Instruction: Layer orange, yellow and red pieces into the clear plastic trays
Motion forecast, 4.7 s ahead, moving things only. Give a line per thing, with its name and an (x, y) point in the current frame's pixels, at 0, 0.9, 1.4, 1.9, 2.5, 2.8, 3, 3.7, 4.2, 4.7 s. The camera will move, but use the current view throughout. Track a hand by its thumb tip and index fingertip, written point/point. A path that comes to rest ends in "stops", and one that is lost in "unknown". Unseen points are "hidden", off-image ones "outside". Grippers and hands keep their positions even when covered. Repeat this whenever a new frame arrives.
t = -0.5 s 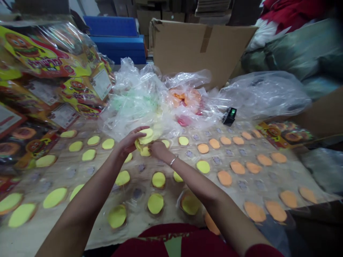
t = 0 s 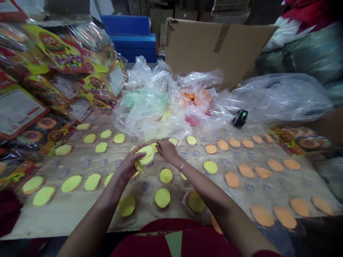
bunch of yellow slices: (144, 156) (207, 199) (211, 201) (219, 191) (216, 179) (216, 180) (212, 176) (201, 163) (206, 163) (200, 170)
round yellow slice: hidden (223, 209) (217, 217) stops
round yellow slice: hidden hidden hidden (233, 193) (237, 178) (248, 182) stops
round yellow slice: hidden hidden hidden hidden hidden hidden hidden hidden (209, 160) (222, 141)
left hand: (146, 155)/(146, 146) (216, 200)/(213, 188) (221, 205)/(216, 186) (222, 185)/(223, 184) (217, 176)/(218, 175) (221, 173)/(220, 172) (216, 167)/(215, 167) (201, 157)/(200, 158) (208, 156)/(206, 155) (206, 157)/(206, 156)
right hand: (158, 146)/(157, 147) (233, 226)/(225, 220) (228, 217)/(223, 209) (234, 192)/(230, 190) (240, 177)/(235, 171) (225, 176)/(224, 172) (217, 175)/(219, 172) (220, 147)/(217, 142) (210, 153)/(210, 157) (226, 142)/(224, 137)

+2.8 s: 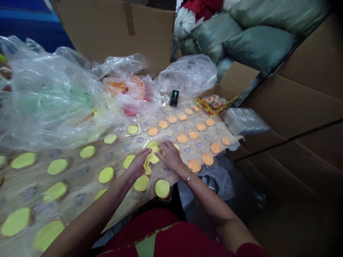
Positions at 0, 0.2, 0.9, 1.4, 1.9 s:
bunch of yellow slices: (151, 158) (148, 157) (137, 150) (141, 148) (137, 156)
round yellow slice: hidden hidden hidden (145, 143) (160, 123)
left hand: (154, 151)/(154, 150) (149, 148)/(149, 148) (136, 144)/(134, 145) (142, 140)/(140, 140) (141, 142)/(142, 141)
right hand: (156, 152)/(157, 149) (151, 154)/(152, 151) (157, 129)/(154, 126) (142, 137)/(146, 140) (163, 122)/(160, 119)

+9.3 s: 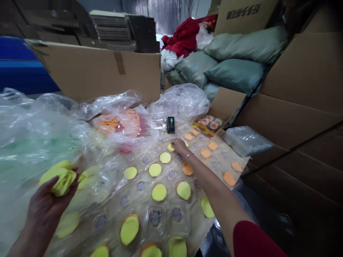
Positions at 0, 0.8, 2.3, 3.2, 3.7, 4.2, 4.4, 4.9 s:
bunch of yellow slices: (61, 178) (153, 191) (179, 187) (179, 188) (174, 187) (174, 187) (175, 188) (175, 191)
round yellow slice: hidden (153, 186) (190, 167) stops
round yellow slice: hidden hidden hidden (184, 179) (204, 162) stops
round yellow slice: hidden hidden hidden hidden hidden hidden (180, 195) (236, 205)
left hand: (66, 184)/(68, 168) (150, 177)/(157, 175) (176, 179)/(181, 176) (184, 182)/(177, 172) (179, 183)/(175, 177) (170, 176)/(174, 176) (172, 177)/(176, 174) (178, 189)/(179, 184)
right hand: (174, 145)/(173, 145) (158, 196)/(155, 183) (184, 182)/(188, 179) (183, 180)/(180, 175) (204, 162)/(202, 160) (195, 167)/(194, 167) (179, 192)/(184, 188) (232, 195)/(226, 189)

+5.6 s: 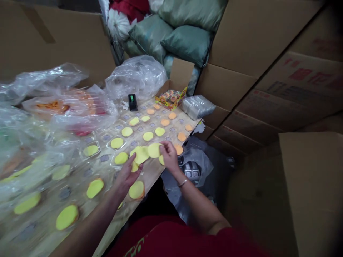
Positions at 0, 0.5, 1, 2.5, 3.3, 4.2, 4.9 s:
bunch of yellow slices: (139, 156) (137, 156) (136, 156) (136, 152) (136, 145) (135, 147) (142, 146)
round yellow slice: (154, 150) (174, 148) hidden (174, 149) stops
round yellow slice: hidden hidden hidden hidden (136, 150) (175, 130) (182, 129)
left hand: (137, 155)/(137, 151) (133, 155)/(132, 153) (137, 156)/(130, 150) (136, 151)/(136, 149) (135, 148)/(135, 145) (133, 149)/(136, 144) (137, 145)/(143, 142)
right hand: (162, 146)/(159, 144) (176, 147)/(174, 146) (163, 146)/(160, 143) (139, 153)/(139, 149) (134, 158)/(139, 155) (174, 129)/(174, 127) (177, 125)/(175, 125)

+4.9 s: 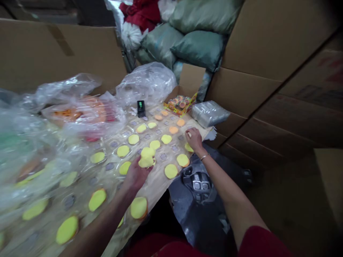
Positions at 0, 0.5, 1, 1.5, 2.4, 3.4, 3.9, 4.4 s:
bunch of yellow slices: (147, 157) (143, 156) (135, 158) (134, 158) (128, 161) hidden hidden hidden
round yellow slice: hidden (145, 161) (172, 127) (172, 129) (172, 129) (172, 129) hidden hidden
round yellow slice: hidden hidden hidden hidden hidden (143, 134) (155, 116) hidden
left hand: (142, 156)/(148, 153) (141, 155)/(142, 152) (134, 157)/(134, 154) (134, 156)/(132, 153) (131, 163)/(130, 157) (117, 162)/(114, 159) unknown
right hand: (185, 134)/(184, 134) (144, 164)/(143, 160) (174, 125)/(173, 124) (151, 137)/(151, 138) (178, 118)/(178, 118) (144, 133)/(145, 132) (154, 114)/(155, 114) unknown

